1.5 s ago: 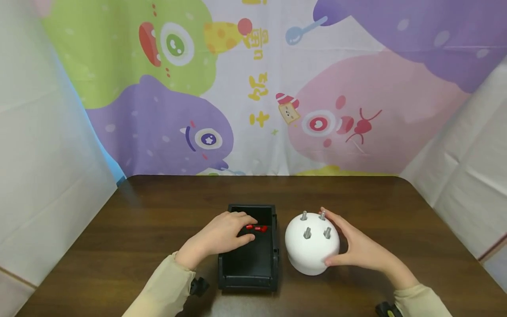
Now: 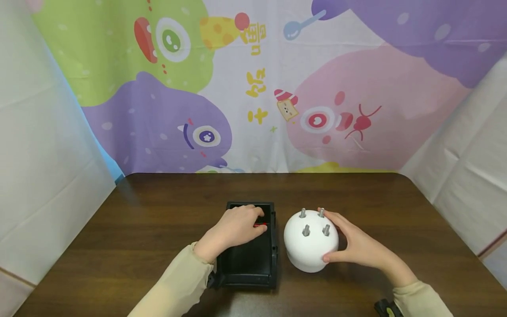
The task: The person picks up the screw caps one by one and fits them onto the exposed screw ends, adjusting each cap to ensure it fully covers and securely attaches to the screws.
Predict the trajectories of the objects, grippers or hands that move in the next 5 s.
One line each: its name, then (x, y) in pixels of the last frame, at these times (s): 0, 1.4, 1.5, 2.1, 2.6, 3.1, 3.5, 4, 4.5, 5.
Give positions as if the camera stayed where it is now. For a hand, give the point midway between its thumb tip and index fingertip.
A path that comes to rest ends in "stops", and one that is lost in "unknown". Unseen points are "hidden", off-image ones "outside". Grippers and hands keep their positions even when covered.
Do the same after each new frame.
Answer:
left hand: (263, 219) (262, 218) (262, 219) (260, 228) (261, 225) (261, 226) (259, 226) (258, 226) (261, 225) (256, 227)

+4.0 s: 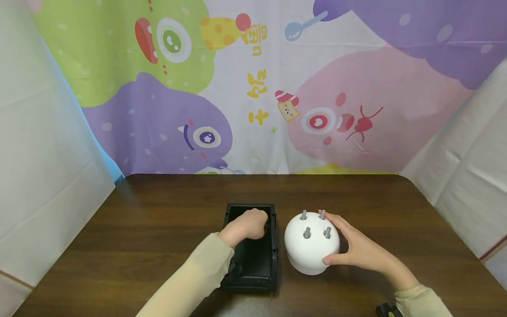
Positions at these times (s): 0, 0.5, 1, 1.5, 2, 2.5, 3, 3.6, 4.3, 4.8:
left hand: (259, 228) (261, 227) (256, 228) (259, 228) (262, 228) (262, 223) (265, 219) stops

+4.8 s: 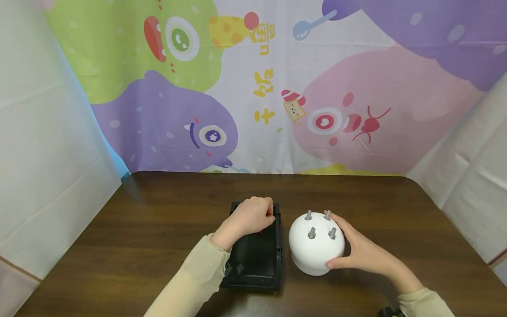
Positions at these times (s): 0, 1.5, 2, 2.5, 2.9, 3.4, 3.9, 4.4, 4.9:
red screw cap: hidden (277, 211) (280, 211) (283, 211) (286, 210) (291, 209) (297, 210) (302, 211) (305, 210)
left hand: (269, 214) (277, 211) (281, 210) (284, 209) (287, 209) (291, 208) (297, 209) (301, 210) (304, 209)

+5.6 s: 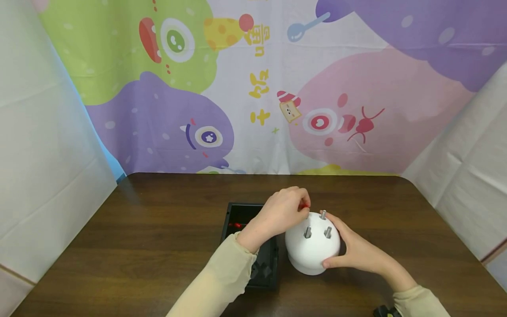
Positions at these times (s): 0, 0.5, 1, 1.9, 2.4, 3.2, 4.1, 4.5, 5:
red screw cap: (304, 206) (310, 209) (318, 209) (321, 207) (323, 206) (325, 211) stops
left hand: (303, 206) (309, 208) (316, 208) (319, 207) (320, 205) (321, 207) stops

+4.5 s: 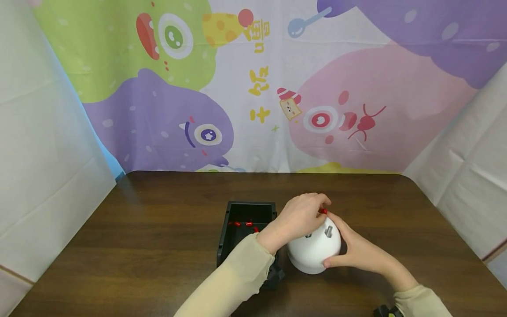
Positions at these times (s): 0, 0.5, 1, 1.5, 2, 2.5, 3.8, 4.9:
left hand: (322, 207) (321, 208) (314, 208) (306, 210) (295, 209) (281, 202) (261, 211) (260, 231)

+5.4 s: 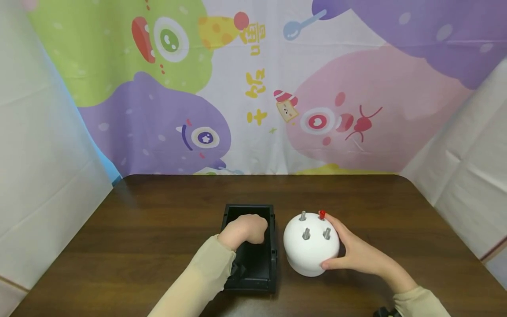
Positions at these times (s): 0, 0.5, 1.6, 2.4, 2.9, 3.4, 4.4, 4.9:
red screw cap: hidden hidden hidden hidden (267, 213) (274, 208) (296, 203) (301, 206)
left hand: (256, 233) (255, 228) (255, 229) (256, 222) (264, 215) (272, 208) (294, 204) (298, 205)

